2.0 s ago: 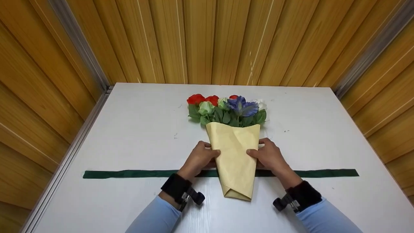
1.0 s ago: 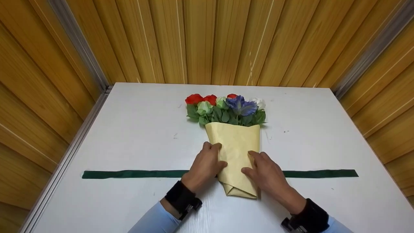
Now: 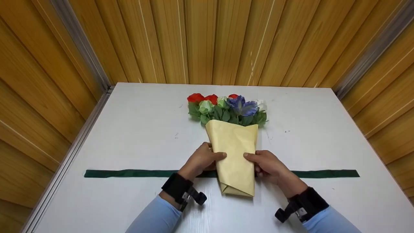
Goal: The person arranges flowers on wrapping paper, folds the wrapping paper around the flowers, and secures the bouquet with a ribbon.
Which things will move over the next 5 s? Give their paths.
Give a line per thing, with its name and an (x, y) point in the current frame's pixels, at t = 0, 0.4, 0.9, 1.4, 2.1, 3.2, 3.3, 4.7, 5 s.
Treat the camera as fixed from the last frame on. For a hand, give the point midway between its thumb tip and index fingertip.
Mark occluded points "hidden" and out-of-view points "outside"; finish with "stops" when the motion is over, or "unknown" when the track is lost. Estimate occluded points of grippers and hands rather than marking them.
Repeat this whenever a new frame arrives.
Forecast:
dark green ribbon: (213, 173) (213, 173) (213, 173) (213, 173) (213, 173) (210, 169) (210, 169) (213, 160) (259, 162)
left hand: (225, 153) (222, 153) (217, 150) (224, 160) (224, 163) (157, 171) (156, 171) (223, 131) (247, 139)
right hand: (248, 159) (246, 159) (252, 156) (245, 178) (246, 181) (286, 175) (286, 176) (292, 149) (283, 140)

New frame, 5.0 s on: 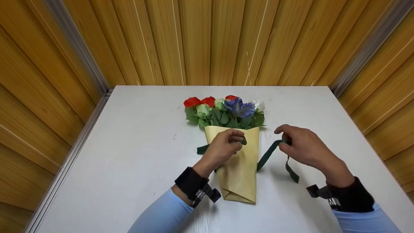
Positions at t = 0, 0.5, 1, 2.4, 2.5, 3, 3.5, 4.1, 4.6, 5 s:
dark green ribbon: (260, 164) (252, 145) (249, 144) (242, 150) (243, 151) (242, 152) (240, 154) (242, 160) stops
left hand: (246, 142) (264, 150) (257, 149) (243, 140) (242, 139) (242, 140) (240, 153) (240, 160) (237, 160) (224, 166)
right hand: (282, 141) (260, 133) (259, 116) (248, 151) (248, 153) (249, 155) (248, 159) (249, 164) (251, 164) (267, 166)

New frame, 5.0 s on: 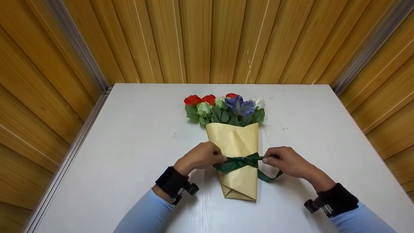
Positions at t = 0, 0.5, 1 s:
left hand: (225, 164) (219, 152) (199, 161)
right hand: (268, 165) (272, 167) (281, 170)

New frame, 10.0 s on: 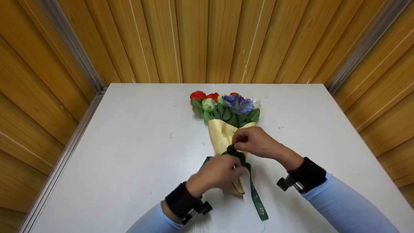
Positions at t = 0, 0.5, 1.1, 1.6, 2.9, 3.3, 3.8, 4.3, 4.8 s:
left hand: (243, 174) (232, 154) (229, 154) (233, 156) (237, 169) (240, 172) (242, 175) (236, 150) (233, 153)
right hand: (238, 148) (242, 154) (245, 166) (247, 165) (242, 153) (244, 152) (246, 150) stops

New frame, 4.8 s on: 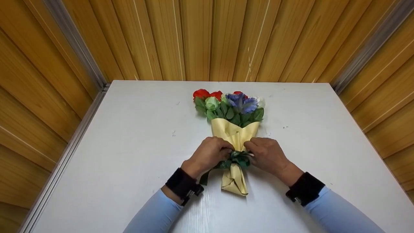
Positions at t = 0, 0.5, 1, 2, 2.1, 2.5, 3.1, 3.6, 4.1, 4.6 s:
dark green ribbon: (237, 159) (238, 159) (236, 159) (236, 160) (236, 161) (225, 158) (236, 162) stops
left hand: (236, 153) (235, 154) (233, 155) (216, 155) (216, 155) (217, 153) (217, 153) (220, 155) (226, 157) (224, 159)
right hand: (251, 151) (262, 159) (251, 166) (261, 158) (258, 157) (226, 168) (261, 155) (269, 169) (276, 170) (258, 171)

